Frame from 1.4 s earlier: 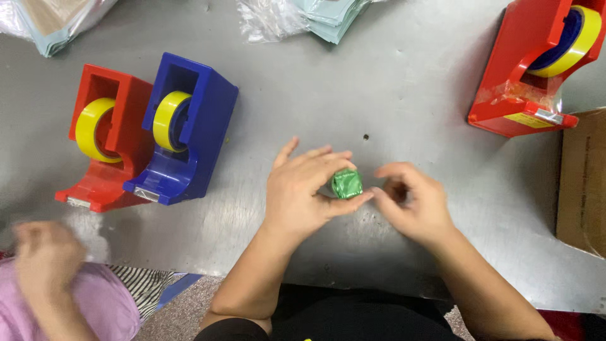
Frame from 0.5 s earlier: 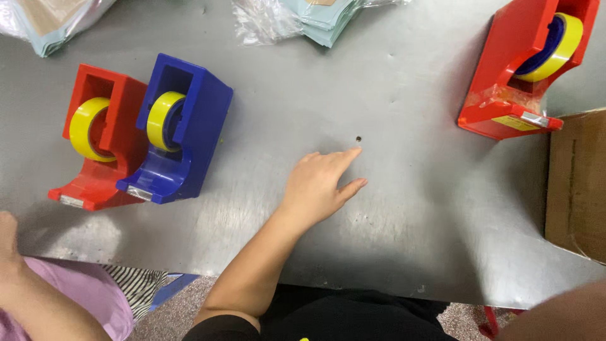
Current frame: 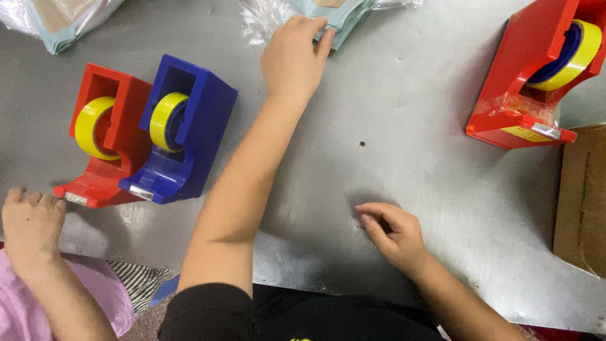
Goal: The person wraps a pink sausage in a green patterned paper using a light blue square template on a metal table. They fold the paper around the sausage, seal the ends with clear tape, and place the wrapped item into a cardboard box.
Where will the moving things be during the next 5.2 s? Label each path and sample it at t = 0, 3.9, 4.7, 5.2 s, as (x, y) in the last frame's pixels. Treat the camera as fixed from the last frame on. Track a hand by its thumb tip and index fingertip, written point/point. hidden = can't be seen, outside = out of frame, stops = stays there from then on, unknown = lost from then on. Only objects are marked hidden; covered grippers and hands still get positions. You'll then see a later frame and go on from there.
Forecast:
green striped wrapping paper with light blue back and brown liner: hidden (355, 174) (354, 144) (353, 135)
clear plastic film: hidden (369, 184) (380, 137) (377, 125)
left hand: (330, 34)/(325, 29) (279, 16)/(270, 12) (334, 177)/(337, 169) (353, 186)/(355, 157)
right hand: (365, 216)/(360, 208) (385, 260)/(369, 231) (416, 189)/(422, 171) (362, 187)/(361, 158)

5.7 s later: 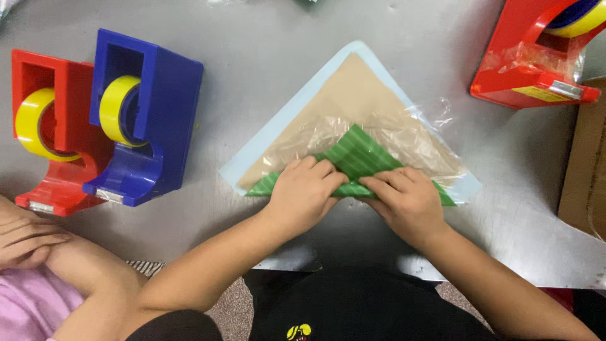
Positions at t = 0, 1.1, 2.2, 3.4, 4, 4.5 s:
green striped wrapping paper with light blue back and brown liner: (352, 137) (349, 180) (354, 183) (349, 171) stops
pink sausage: hidden (360, 204) (357, 133) (345, 185) (341, 195) (343, 195)
clear plastic film: (365, 142) (356, 176) (357, 133) (345, 185) (338, 194) (340, 194)
left hand: (339, 200)/(344, 181) (355, 218)/(367, 199) (356, 92)/(347, 66) (308, 255)/(309, 228) (297, 244)/(307, 231) (302, 261)/(318, 232)
right hand: (366, 200)/(365, 180) (389, 157)/(387, 116) (376, 97)/(388, 67) (384, 197)/(384, 173) (384, 208)/(380, 190) (401, 212)/(402, 190)

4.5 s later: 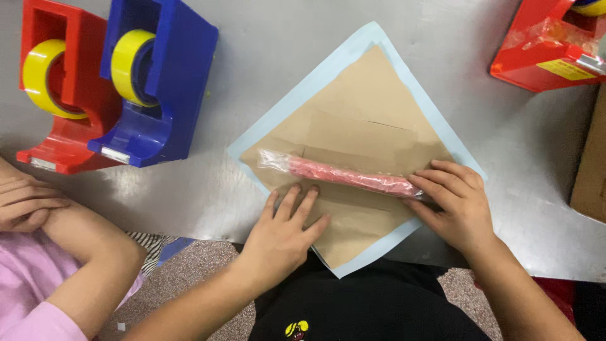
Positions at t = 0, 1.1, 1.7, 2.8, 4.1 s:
green striped wrapping paper with light blue back and brown liner: (358, 152) (360, 152) (359, 130) (357, 135) (355, 138)
left hand: (305, 244)/(324, 215) (332, 236)/(341, 223) (349, 183)/(361, 155) (335, 169)/(340, 149) (341, 133)/(339, 135)
right hand: (409, 200)/(413, 176) (423, 217)/(434, 203) (365, 186)/(362, 163) (384, 168)/(384, 142) (372, 159)/(390, 147)

